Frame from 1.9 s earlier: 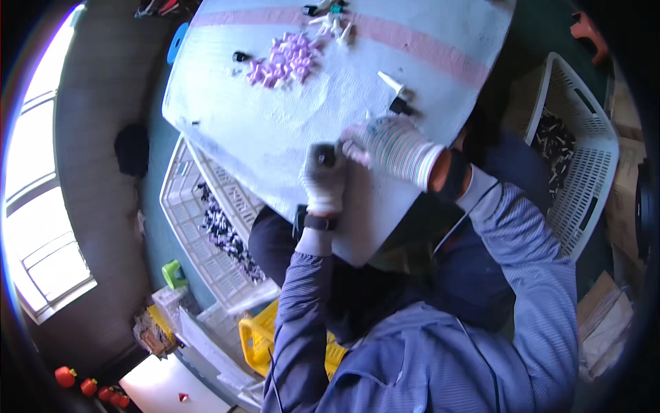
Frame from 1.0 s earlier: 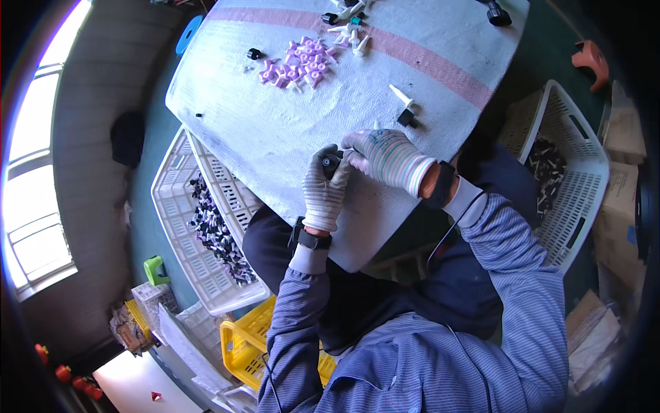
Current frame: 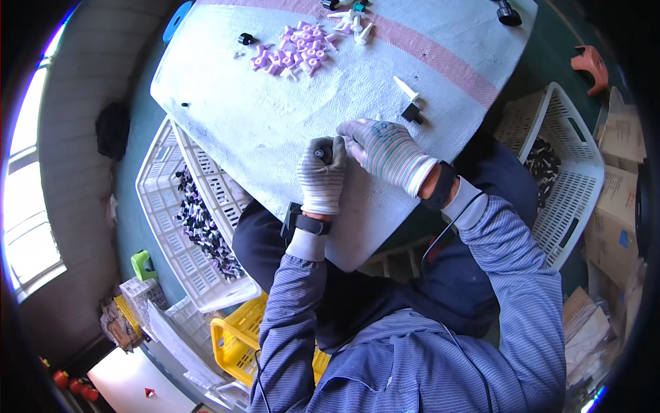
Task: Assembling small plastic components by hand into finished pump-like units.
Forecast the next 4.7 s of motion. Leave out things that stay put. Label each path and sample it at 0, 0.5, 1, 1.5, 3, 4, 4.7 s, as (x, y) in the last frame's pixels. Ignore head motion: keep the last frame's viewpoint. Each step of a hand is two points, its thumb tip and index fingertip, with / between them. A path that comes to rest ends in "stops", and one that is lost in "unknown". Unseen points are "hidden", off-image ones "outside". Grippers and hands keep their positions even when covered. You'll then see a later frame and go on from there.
black plastic collar cap: (324, 154) hidden hidden hidden hidden (350, 167) (321, 202)
left hand: (341, 143)/(333, 145) (352, 158)/(344, 152) (355, 152)/(351, 154) (360, 150)/(356, 152) (353, 149)/(346, 148) (332, 142)/(332, 149) (297, 188)/(328, 189)
right hand: (347, 145)/(345, 136) (307, 171)/(316, 159) (313, 151)/(316, 150) (318, 143)/(320, 145) (309, 144)/(315, 144) (352, 163)/(350, 145) (352, 208)/(349, 192)

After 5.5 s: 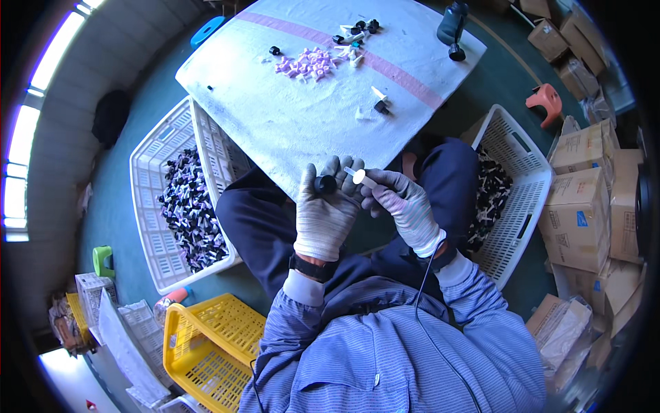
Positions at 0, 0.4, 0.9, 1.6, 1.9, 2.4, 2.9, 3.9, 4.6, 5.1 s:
black plastic collar cap: (325, 185) (334, 197) (384, 205) (419, 209) (416, 211) (417, 210) (414, 208) (365, 181) (332, 170) (333, 163)
white pump stem with clear tip: (362, 179) (366, 189) (404, 198) (434, 192) (431, 189) (422, 183) (422, 184) (379, 126) (370, 116) (370, 116)
left hand: (305, 169)/(333, 160) (322, 184)/(341, 174) (378, 187)/(393, 187) (416, 191)/(424, 200) (419, 194)/(424, 200) (416, 194)/(431, 200) (421, 209)/(429, 195) (349, 169)/(367, 172) (328, 153)/(337, 155) (328, 148)/(337, 151)
right hand: (375, 187)/(366, 176) (383, 198)/(372, 189) (414, 211)/(412, 197) (443, 207)/(443, 191) (441, 203)/(441, 188) (435, 192)/(432, 181) (436, 191)/(431, 182) (397, 129)/(390, 126) (506, 213)/(503, 211) (470, 224)/(470, 225)

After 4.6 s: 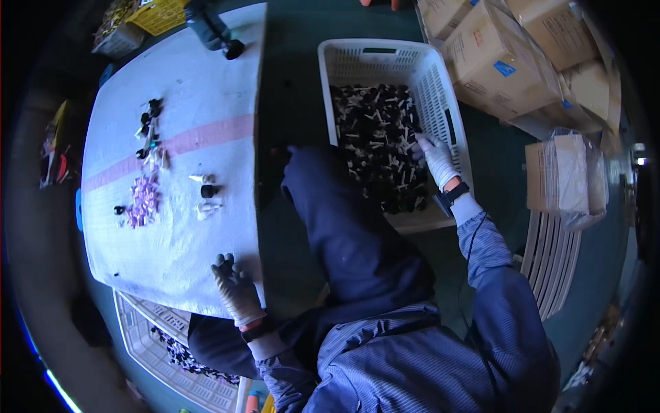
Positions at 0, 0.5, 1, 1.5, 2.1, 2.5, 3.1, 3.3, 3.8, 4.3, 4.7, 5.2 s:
pump unit with black collar and clear nozzle: hidden hidden hidden hidden (373, 132) (371, 103) (336, 125) (354, 130) (378, 159) (334, 179) (297, 264) (292, 293)
left hand: (212, 268)/(221, 256) (208, 264)/(217, 254) (207, 273)/(217, 264) (207, 275)/(217, 266) (208, 270)/(216, 260) (206, 267)/(214, 257) (193, 286)/(198, 275) (197, 278)/(202, 266) (215, 263)/(222, 256) (278, 227)/(268, 207) (289, 270)/(281, 248) (294, 305)/(283, 279)
right hand: (417, 138)/(413, 138) (397, 166)/(398, 165) (379, 151)/(375, 144) (371, 156)/(374, 155) (374, 140)/(373, 144) (382, 117)/(364, 122) (349, 141)/(334, 147) (364, 144)/(357, 149) (391, 164)/(386, 168) (361, 181)/(348, 180) (313, 260)/(303, 252) (304, 291)/(293, 281)

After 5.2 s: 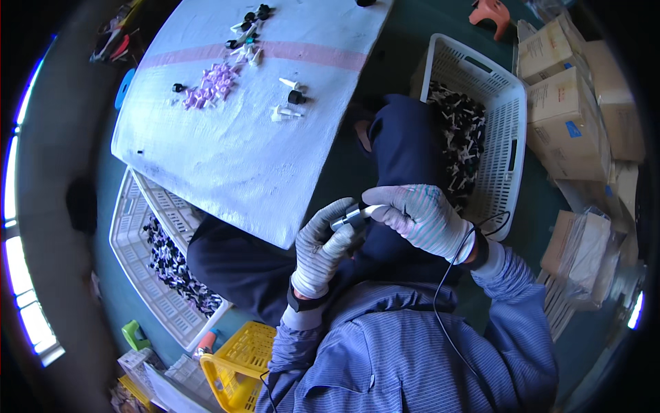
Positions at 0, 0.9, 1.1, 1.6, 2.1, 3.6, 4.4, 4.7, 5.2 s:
pump unit with black collar and clear nozzle: (358, 214) (378, 290) (379, 290) (367, 277) (372, 284) (341, 280) (331, 282) (336, 285) (328, 278)
left hand: (353, 227)/(347, 201) (370, 303)/(364, 286) (371, 306)/(366, 289) (363, 291)/(355, 283) (366, 298)/(355, 290) (356, 288)/(343, 267) (333, 293)/(327, 270) (337, 299)/(338, 274) (331, 293)/(331, 264)
right hand: (376, 213)/(369, 199) (388, 289)/(387, 284) (387, 295)/(389, 290) (377, 276)/(365, 266) (361, 292)/(365, 279) (337, 252)/(324, 256) (351, 286)/(348, 278) (356, 291)/(351, 286) (349, 289)/(346, 285)

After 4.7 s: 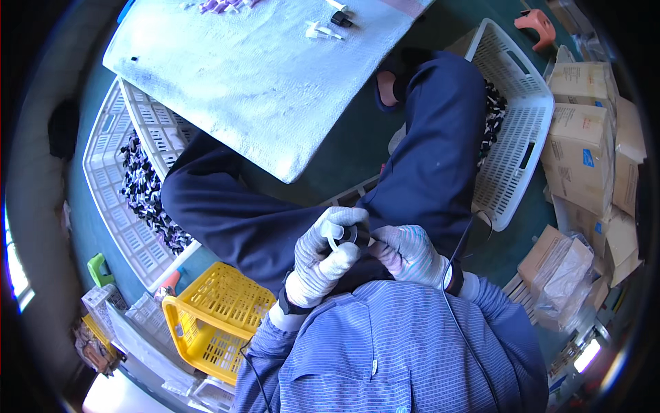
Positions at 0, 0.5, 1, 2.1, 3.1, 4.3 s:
pump unit with black collar and clear nozzle: (353, 235) (348, 224) (326, 204) (319, 208) (328, 209) (333, 204)
left hand: (358, 252)/(359, 223) (357, 244)/(358, 208) (344, 219)/(331, 186) (338, 227)/(323, 189) (335, 232)/(330, 192) (339, 222)/(334, 187)
right hand: (372, 247)/(367, 240) (368, 242)/(364, 237) (357, 217)/(361, 212) (347, 224)/(347, 211) (355, 225)/(356, 221) (366, 215)/(369, 236)

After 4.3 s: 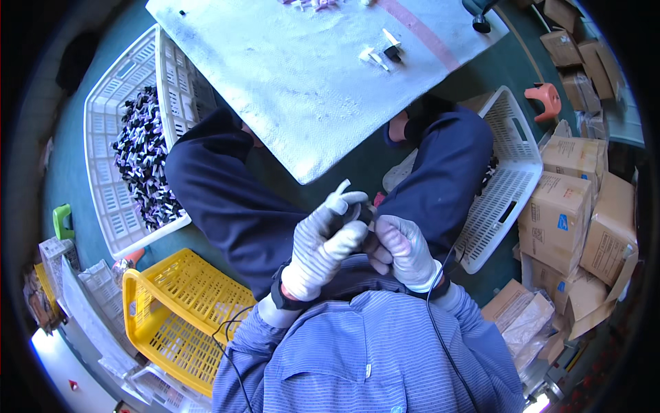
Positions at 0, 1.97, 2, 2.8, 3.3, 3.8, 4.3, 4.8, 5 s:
pump unit with black collar and clear nozzle: (356, 210) (363, 225) (362, 225) (359, 221) (370, 212) (379, 227) (378, 231) (377, 232) (372, 217)
left hand: (363, 226)/(358, 196) (351, 211)/(361, 225) (351, 210)/(361, 225) (350, 206)/(354, 210) (363, 209)/(360, 212) (379, 245)/(364, 229) (377, 247)/(368, 232) (376, 246)/(368, 234) (368, 236)/(359, 223)
right hand: (385, 225)/(378, 246) (354, 248)/(361, 208) (355, 247)/(361, 208) (353, 242)/(360, 205) (393, 220)/(369, 203) (410, 237)/(374, 214) (418, 227)/(365, 230) (415, 226)/(362, 229) (397, 219)/(364, 215)

